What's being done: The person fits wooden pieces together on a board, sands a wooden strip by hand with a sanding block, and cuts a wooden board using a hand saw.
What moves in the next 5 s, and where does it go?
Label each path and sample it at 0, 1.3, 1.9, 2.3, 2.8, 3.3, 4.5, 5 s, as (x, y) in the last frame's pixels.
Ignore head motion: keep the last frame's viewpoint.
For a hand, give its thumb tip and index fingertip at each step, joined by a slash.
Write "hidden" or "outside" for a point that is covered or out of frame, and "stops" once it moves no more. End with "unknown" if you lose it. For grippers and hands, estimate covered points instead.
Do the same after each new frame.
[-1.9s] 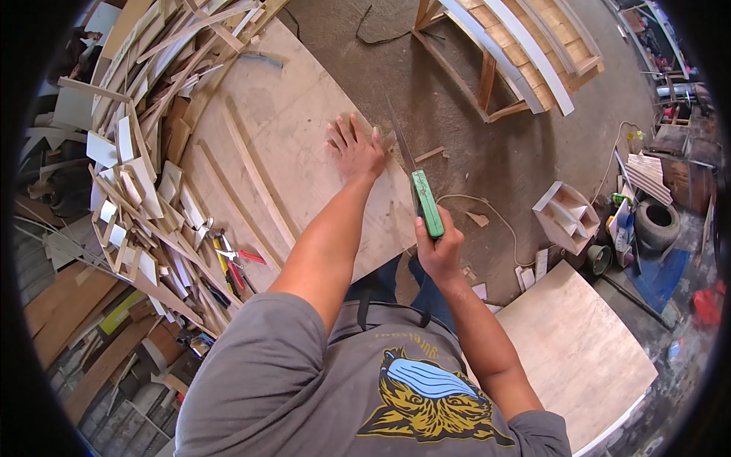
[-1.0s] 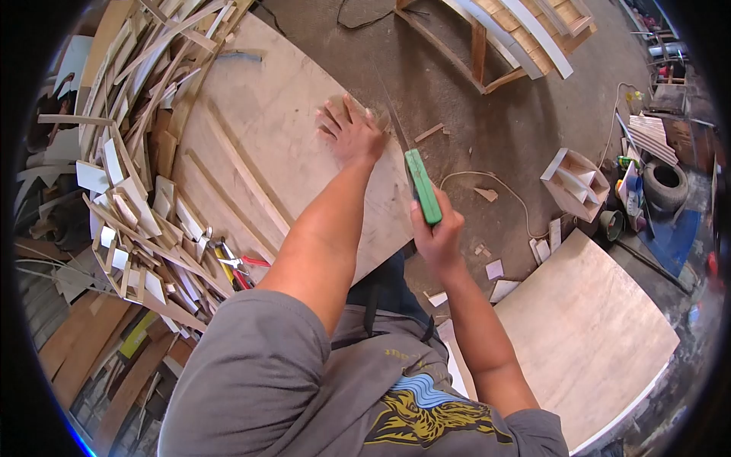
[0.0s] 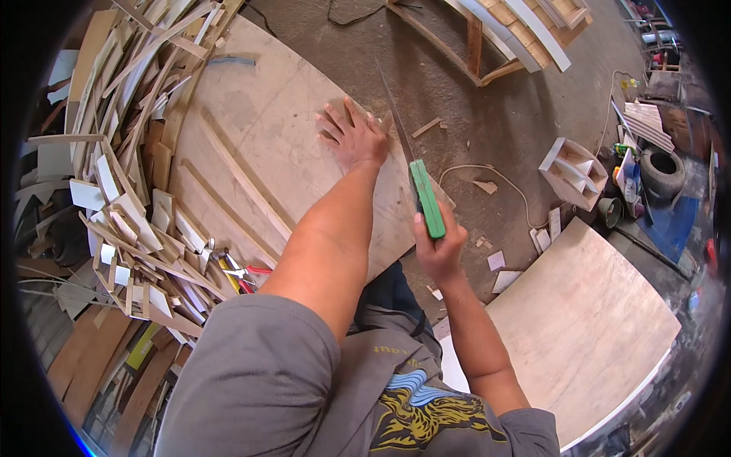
hand saw with green handle: (418, 168) (419, 156) (417, 157) (418, 156) (418, 153) (414, 140) (411, 140) (408, 128)
right hand: (417, 215)/(427, 197) (421, 205)/(429, 188) (420, 207)/(429, 189) (419, 201)/(426, 183) (420, 199)/(427, 183) (418, 190)/(424, 175) (410, 176)/(415, 170) (407, 168)/(412, 167)

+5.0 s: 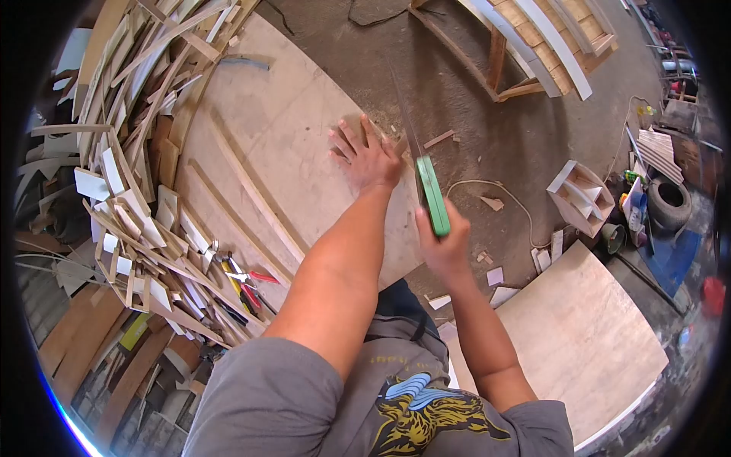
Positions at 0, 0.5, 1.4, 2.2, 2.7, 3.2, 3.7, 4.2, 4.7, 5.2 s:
hand saw with green handle: (424, 163) (417, 148) (419, 145) (424, 169) (422, 157) (417, 142) (423, 174) (422, 155) (415, 154) (428, 183)
right hand: (419, 206)/(424, 204) (414, 198)/(419, 191) (412, 189)/(418, 194) (416, 212)/(424, 221) (413, 201)/(418, 202) (410, 197)/(415, 198) (413, 221)/(421, 223) (415, 210)/(423, 216) (407, 204)/(412, 205) (418, 229)/(424, 231)

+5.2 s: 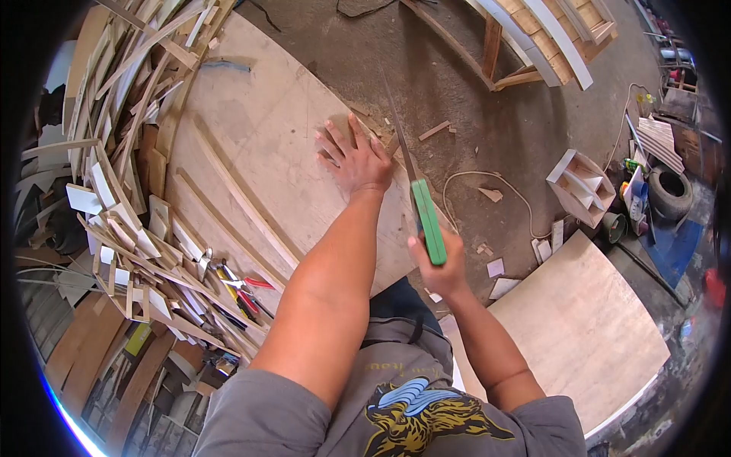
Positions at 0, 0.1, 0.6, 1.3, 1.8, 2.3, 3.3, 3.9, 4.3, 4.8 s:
hand saw with green handle: (420, 187) (414, 150) (417, 187) (406, 146) (414, 177) (413, 165) (440, 181) (487, 217) (484, 202) (531, 164)
short wooden strip: (392, 145) hidden hidden hidden hidden hidden (391, 144) (368, 184) (361, 194) (334, 180)
right hand: (411, 237)/(418, 239) (406, 205)/(409, 204) (404, 228)/(414, 233) (398, 196)/(404, 200) (404, 228)/(413, 233) (403, 218)/(414, 224) (424, 235)/(436, 244) (463, 269)/(475, 280) (475, 261)/(487, 263) (527, 228)/(536, 230)

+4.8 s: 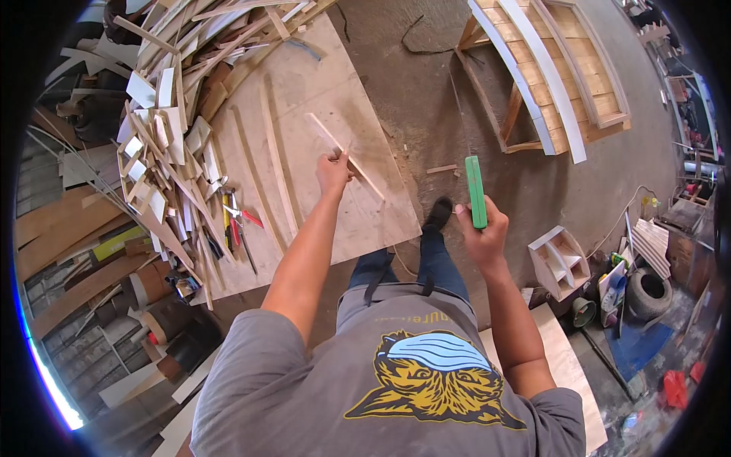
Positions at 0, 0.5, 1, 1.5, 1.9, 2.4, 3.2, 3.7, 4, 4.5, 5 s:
hand saw with green handle: (472, 163) (486, 162) (473, 178) (471, 197) (456, 193) (436, 197) (416, 186) (403, 179) stops
short wooden strip: (346, 157) (354, 158) (351, 155) (371, 156) (371, 156) (364, 174) (371, 181) (392, 139) stops
left hand: (346, 151)/(340, 158) (362, 160)/(345, 155) (370, 176)/(363, 164) (369, 159)/(363, 159) (371, 159)/(364, 158) (381, 157)/(370, 155) (385, 156)/(374, 151) (384, 131)/(360, 119) stops
right hand: (460, 207)/(468, 212) (475, 204)/(483, 210) (458, 220)/(466, 225) (453, 237)/(461, 243) (438, 233)/(452, 231) (422, 234)/(433, 233) (407, 221)/(417, 219) (396, 212)/(406, 214) (396, 214)/(404, 217) stops

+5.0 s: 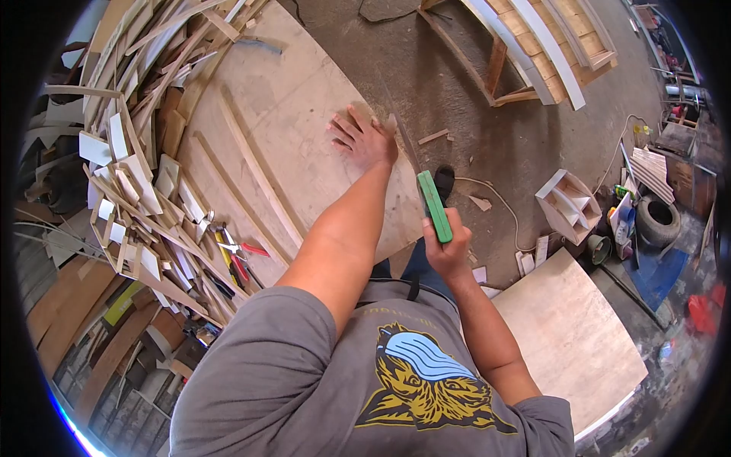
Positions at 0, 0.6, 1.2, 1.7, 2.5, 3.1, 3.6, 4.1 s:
hand saw with green handle: (425, 178) (422, 177) (423, 176) (423, 169) (417, 159) (422, 158) (417, 151) (417, 153)
right hand: (425, 221)/(434, 219) (423, 219)/(431, 216) (426, 218)/(432, 217) (429, 213)/(435, 214) (424, 203)/(432, 202) (428, 202)/(434, 201) (423, 195)/(429, 194) (422, 196)/(429, 193)

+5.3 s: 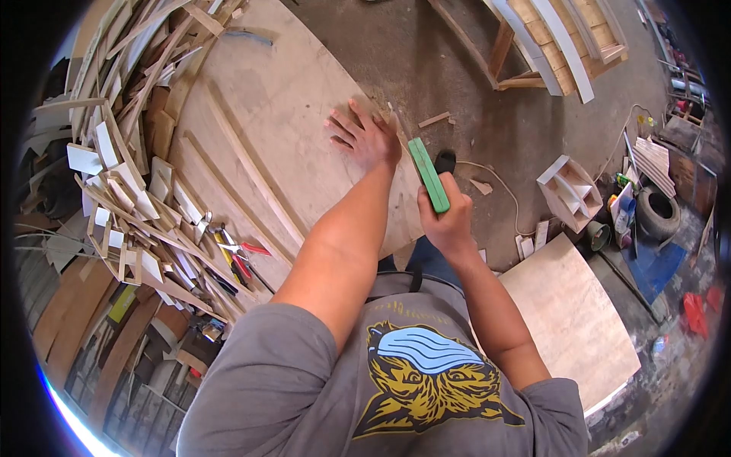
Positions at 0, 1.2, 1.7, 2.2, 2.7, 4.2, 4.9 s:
hand saw with green handle: (417, 146) (420, 147) (409, 132) (414, 130) (411, 125) (400, 115) (420, 141)
short wooden strip: (392, 119) (392, 120) (416, 255) (413, 254) hidden (409, 255) (410, 253)
right hand: (424, 193)/(431, 192) (422, 195)/(432, 189) (417, 184)/(429, 177) (421, 176)/(432, 170) (417, 167)/(427, 160) (414, 158)/(414, 149) (425, 176)/(433, 172)

